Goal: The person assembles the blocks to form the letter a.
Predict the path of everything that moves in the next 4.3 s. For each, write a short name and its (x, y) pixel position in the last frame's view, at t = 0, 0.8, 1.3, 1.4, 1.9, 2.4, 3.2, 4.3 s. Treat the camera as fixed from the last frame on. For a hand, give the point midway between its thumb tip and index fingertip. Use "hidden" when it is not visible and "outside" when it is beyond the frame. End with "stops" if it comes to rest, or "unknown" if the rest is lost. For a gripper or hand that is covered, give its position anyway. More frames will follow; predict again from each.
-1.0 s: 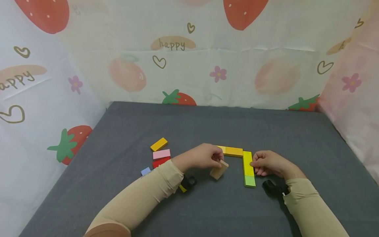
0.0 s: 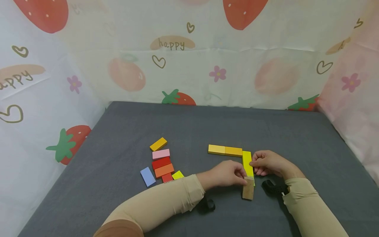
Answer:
natural wood block: (249, 188) (251, 196) (252, 198) (252, 198) (253, 202) (253, 202) (252, 197) (252, 197)
left hand: (240, 178) (240, 184) (240, 186) (240, 187) (248, 200) (247, 198) (235, 186) (189, 173)

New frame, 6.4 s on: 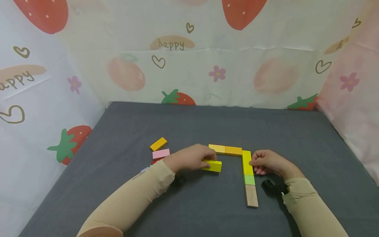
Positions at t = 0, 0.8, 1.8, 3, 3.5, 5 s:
yellow block: (212, 166) (232, 169) (236, 171) stops
left hand: (209, 162) (227, 164) (228, 169) (215, 159) (196, 155) (174, 167)

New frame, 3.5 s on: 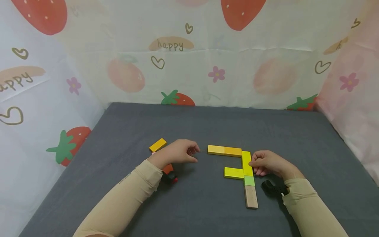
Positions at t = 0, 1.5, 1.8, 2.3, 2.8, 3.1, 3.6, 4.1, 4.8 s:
red-orange block: (168, 169) (168, 170) (169, 172) (168, 172) (176, 168) (176, 169) (180, 170) (195, 165) (213, 170)
left hand: (195, 155) (174, 168) (175, 169) (172, 168) (178, 164) (176, 166) (181, 165) (195, 158) (213, 162)

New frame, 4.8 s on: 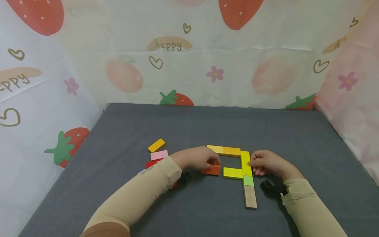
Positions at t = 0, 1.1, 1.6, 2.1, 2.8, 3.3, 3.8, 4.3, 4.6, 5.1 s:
left hand: (211, 163) (212, 169) (214, 169) (215, 169) (215, 167) (192, 152) (158, 141) (157, 145) (159, 145) (160, 141)

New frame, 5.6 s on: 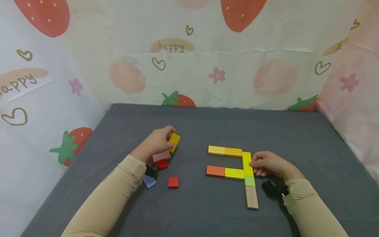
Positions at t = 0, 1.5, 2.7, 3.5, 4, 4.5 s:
golden orange block: (174, 142) (199, 173) (202, 175) stops
left hand: (173, 138) (197, 167) (199, 170) (194, 165) (173, 152) (161, 153)

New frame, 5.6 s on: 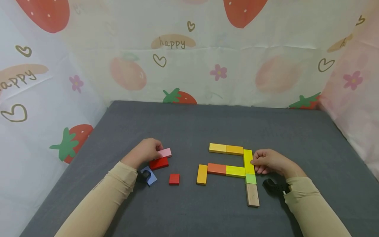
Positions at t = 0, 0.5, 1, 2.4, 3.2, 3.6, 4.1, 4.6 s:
pink block: (165, 153) (165, 154) (169, 150) (203, 182) (204, 194) stops
left hand: (162, 152) (164, 151) (168, 148) (198, 175) (193, 188) (193, 188) (193, 188) (199, 185)

